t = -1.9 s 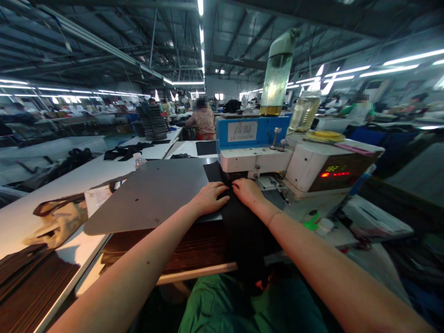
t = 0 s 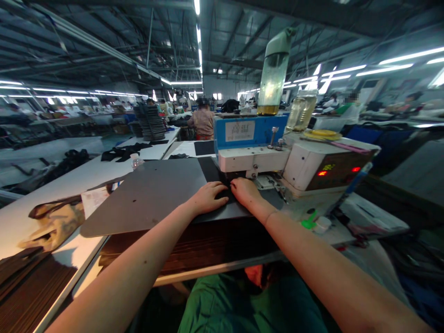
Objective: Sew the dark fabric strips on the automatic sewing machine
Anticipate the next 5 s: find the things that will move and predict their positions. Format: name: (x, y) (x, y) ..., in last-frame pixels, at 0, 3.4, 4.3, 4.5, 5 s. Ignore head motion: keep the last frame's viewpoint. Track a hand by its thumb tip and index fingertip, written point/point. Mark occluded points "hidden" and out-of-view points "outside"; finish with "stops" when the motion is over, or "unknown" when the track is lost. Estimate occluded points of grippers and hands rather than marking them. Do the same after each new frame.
dark fabric strip: hidden outside (208, 245) (243, 263) (248, 233)
left hand: (228, 199)/(229, 190) outside (226, 299)/(243, 269) (222, 214)/(229, 205) (222, 199)/(223, 192)

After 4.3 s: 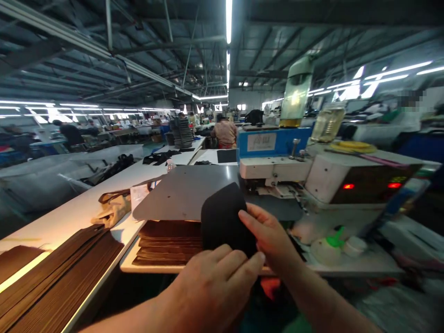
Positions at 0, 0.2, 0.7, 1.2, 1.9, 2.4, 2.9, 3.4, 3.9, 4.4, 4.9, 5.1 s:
dark fabric strip: (229, 231) (257, 254) (264, 237) (263, 236) (263, 237) (261, 235) (259, 231) (257, 224) (254, 217) (251, 211) (248, 202) (246, 194)
left hand: (241, 274)/(257, 255) (241, 210)/(248, 204) (241, 202)/(242, 196) (244, 201)/(244, 195) (244, 199)/(246, 193) stops
right hand: (239, 214)/(229, 210) (256, 209)/(246, 205) (257, 203)/(253, 199) (252, 196)/(251, 195) (253, 193)/(247, 191) (253, 192)/(247, 189) (251, 192)/(249, 191) stops

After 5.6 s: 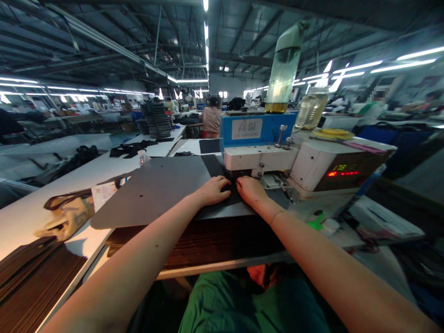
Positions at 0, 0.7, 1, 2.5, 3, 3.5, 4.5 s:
dark fabric strip: (219, 173) (209, 166) (211, 179) (210, 241) (200, 234) hidden hidden
dark fabric strip: hidden hidden hidden hidden hidden outside (255, 257)
left hand: (230, 192)/(232, 186) (211, 177)/(216, 175) (215, 209)/(211, 199) (114, 280)/(138, 268) (115, 256)/(120, 244) outside (238, 226)/(246, 215)
right hand: (238, 183)/(237, 186) (242, 183)/(240, 186) (249, 205)/(242, 205) unknown

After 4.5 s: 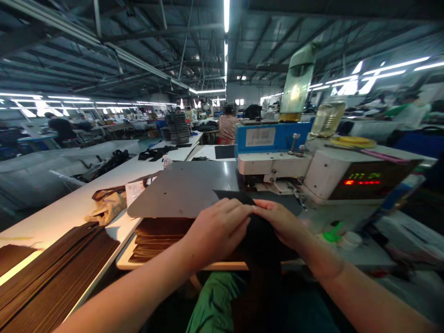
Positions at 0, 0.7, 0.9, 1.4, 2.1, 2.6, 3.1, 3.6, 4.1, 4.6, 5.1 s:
dark fabric strip: (262, 250) (261, 232) (261, 232) (260, 229) (258, 227) (256, 223) (254, 218) (251, 211) (248, 203) (244, 190) (235, 179)
left hand: (247, 220)/(255, 213) (241, 196)/(242, 191) (240, 196)/(243, 190) (240, 195)/(244, 190) (240, 194)/(245, 189) (241, 193)/(244, 188) (241, 194)/(245, 189) (242, 195)/(245, 189) (242, 195)/(245, 190) (243, 196)/(246, 190) (245, 198)/(247, 191)
right hand: (250, 209)/(242, 205) (250, 193)/(250, 190) (249, 190)/(250, 189) stops

